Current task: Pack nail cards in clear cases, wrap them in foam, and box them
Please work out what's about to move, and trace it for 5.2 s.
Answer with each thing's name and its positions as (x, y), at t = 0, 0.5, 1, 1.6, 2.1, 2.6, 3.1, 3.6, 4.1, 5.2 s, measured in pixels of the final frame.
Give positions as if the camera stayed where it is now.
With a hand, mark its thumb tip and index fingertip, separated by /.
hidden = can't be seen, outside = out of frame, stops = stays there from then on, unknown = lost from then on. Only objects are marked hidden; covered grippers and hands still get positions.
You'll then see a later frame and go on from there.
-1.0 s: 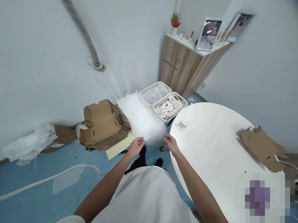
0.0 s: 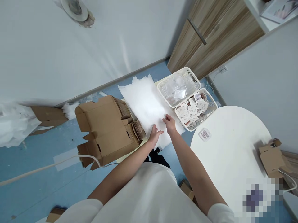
clear plastic case with nail card: (204, 134) (204, 134) (204, 134) (204, 134) (204, 134) (204, 134) (204, 134) (204, 134) (204, 134) (214, 177)
white foam sheet: (148, 107) (148, 109) (176, 133) (209, 172) (212, 171) (204, 162) stops
left hand: (162, 131)/(155, 124) (162, 132)/(151, 130) (179, 148)/(178, 144) (209, 180)/(210, 170) (214, 176)/(217, 165) (202, 173)/(202, 168) (209, 183)/(213, 178) (207, 181)/(211, 174) (200, 139)/(199, 131) (208, 179)/(214, 175)
right hand: (163, 119)/(166, 115) (174, 125)/(178, 121) (212, 160)/(209, 153) (231, 222)/(228, 214) (228, 214)/(226, 209) (213, 206)/(214, 199) (211, 193)/(215, 186) (218, 195)/(219, 189) (216, 155)/(214, 149) (214, 195)/(221, 185)

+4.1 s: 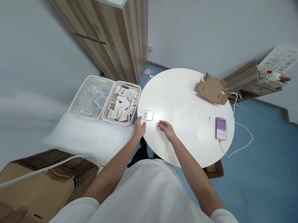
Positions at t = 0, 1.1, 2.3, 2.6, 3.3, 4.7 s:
clear plastic case with nail card: (148, 115) (180, 141) (178, 147) (178, 147) (179, 148) hidden
left hand: (144, 123)/(141, 116) (174, 148)/(177, 140) (171, 160)/(172, 160) (171, 158)/(173, 155) (177, 162)/(181, 157) (182, 160)/(180, 155)
right hand: (161, 126)/(159, 122) (186, 156)/(187, 143) (182, 168)/(182, 164) (187, 164)/(185, 164) (188, 155)/(187, 154) (184, 159)/(183, 155)

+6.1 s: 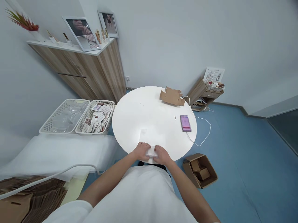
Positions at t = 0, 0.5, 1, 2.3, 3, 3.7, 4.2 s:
left hand: (149, 157)/(151, 149) (144, 139)/(144, 137) (149, 153)/(153, 143) (149, 160)/(152, 149) (146, 149)/(146, 147) (152, 160)/(154, 150) (151, 163)/(153, 152)
right hand: (155, 157)/(154, 151) (159, 141)/(158, 137) (160, 148)/(165, 141) (155, 150)/(155, 141) (152, 152)/(152, 144) (151, 142)/(153, 136) (147, 142)/(148, 135)

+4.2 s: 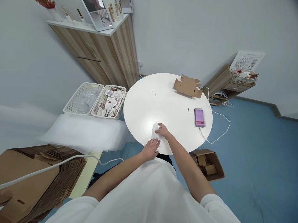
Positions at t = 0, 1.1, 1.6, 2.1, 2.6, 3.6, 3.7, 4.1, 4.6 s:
white foam sheet: (156, 133) (156, 140) (159, 139) (160, 133) (159, 135) (138, 113) (135, 111) (131, 104) (131, 104)
left hand: (158, 153)/(161, 142) (152, 147)/(156, 137) (155, 144)/(157, 140) (157, 134)/(155, 132) (154, 136)/(151, 135) (133, 118)/(132, 115) (131, 115)/(130, 111) (129, 110)/(128, 106) (130, 115)/(129, 110)
right hand: (155, 132)/(157, 125) (156, 148)/(155, 137) (161, 142)/(158, 139) (162, 134)/(163, 131) (166, 138)/(168, 134) (138, 116)/(142, 113) (135, 113)/(139, 110) (130, 105)/(134, 102) (133, 110)/(138, 107)

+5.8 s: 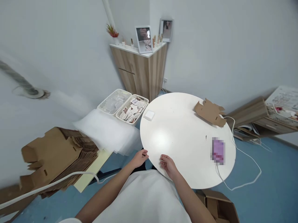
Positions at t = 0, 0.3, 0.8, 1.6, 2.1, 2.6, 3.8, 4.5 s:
brown cardboard box blank: (49, 156) (49, 156) (49, 156) (57, 154) (45, 155) (48, 153) (35, 157) (74, 133)
left hand: (149, 156)/(148, 153) (136, 157)/(135, 153) (79, 163)/(79, 160) (67, 170)/(63, 164) (48, 172)/(57, 166) (41, 174)/(48, 171) (50, 178)/(53, 171) (47, 169)/(34, 168)
right hand: (162, 157)/(162, 156) (151, 155)/(151, 154) (106, 160)/(107, 153) (77, 144)/(79, 144) (61, 145)/(68, 144) (76, 165)/(75, 162) (33, 150)/(35, 145) (78, 129)/(81, 127)

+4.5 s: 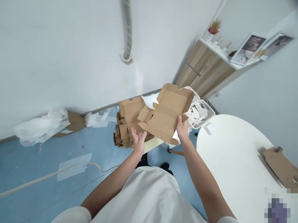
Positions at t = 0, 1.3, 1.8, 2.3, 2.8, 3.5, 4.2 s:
brown cardboard box blank: (167, 115) (251, 189) (254, 184) (252, 185) (254, 186) (245, 182) (244, 181)
left hand: (144, 132)/(135, 125) (217, 185)/(223, 166) (215, 176)/(215, 180) (224, 180)/(236, 180) (220, 184)/(237, 179) (215, 168)/(215, 164) (219, 168)/(215, 167)
right hand: (181, 117)/(178, 114) (253, 196)/(250, 193) (260, 196)/(254, 196) (254, 196)/(248, 191) (235, 196)/(248, 185) (223, 191)/(237, 180) (222, 190)/(236, 179)

